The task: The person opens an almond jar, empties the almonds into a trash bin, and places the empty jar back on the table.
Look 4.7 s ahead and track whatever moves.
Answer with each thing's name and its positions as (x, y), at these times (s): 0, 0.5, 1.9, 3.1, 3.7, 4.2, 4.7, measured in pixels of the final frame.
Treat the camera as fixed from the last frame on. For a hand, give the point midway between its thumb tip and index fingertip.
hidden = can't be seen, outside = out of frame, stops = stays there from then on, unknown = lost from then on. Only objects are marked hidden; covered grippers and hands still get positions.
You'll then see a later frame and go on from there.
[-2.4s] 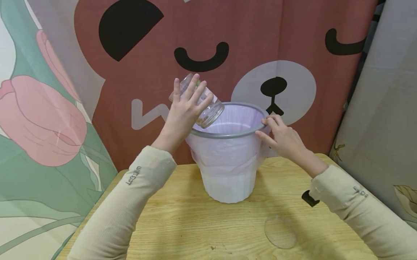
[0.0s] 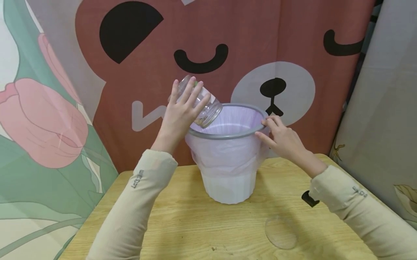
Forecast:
clear plastic almond jar: (197, 102) (196, 100) (200, 105) (193, 113) (198, 117) (200, 119) (201, 122)
left hand: (199, 99) (197, 95) (196, 109) (196, 112) (200, 116) (202, 117) (202, 119)

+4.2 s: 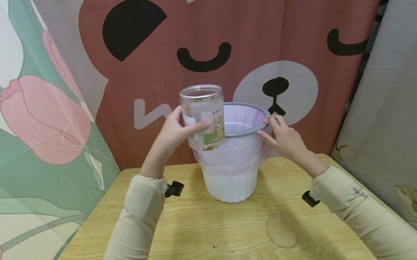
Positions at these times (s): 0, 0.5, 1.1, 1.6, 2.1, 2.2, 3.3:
clear plastic almond jar: (203, 118) (204, 121) (205, 121) (206, 119) (208, 120) (208, 117) (213, 98)
left hand: (205, 115) (205, 118) (207, 118) (208, 116) (209, 117) (207, 114) (214, 96)

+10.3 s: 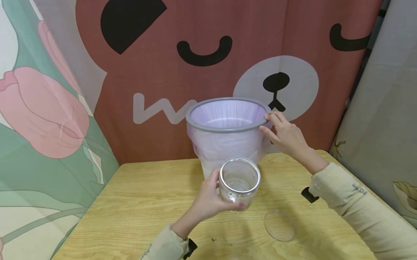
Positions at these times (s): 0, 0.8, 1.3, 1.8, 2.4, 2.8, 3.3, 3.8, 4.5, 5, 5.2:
clear plastic almond jar: (238, 184) (240, 192) (240, 196) (239, 200) (237, 204) (234, 206) (235, 208) (234, 210) stops
left hand: (240, 189) (241, 196) (241, 199) (241, 201) (239, 205) (238, 206) (236, 211) stops

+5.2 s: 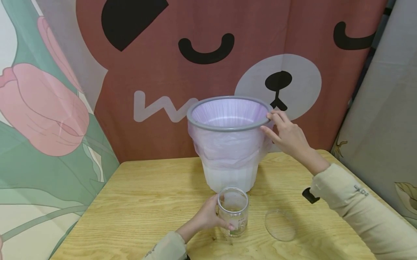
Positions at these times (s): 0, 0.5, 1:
left hand: (234, 211) (232, 211) (222, 213)

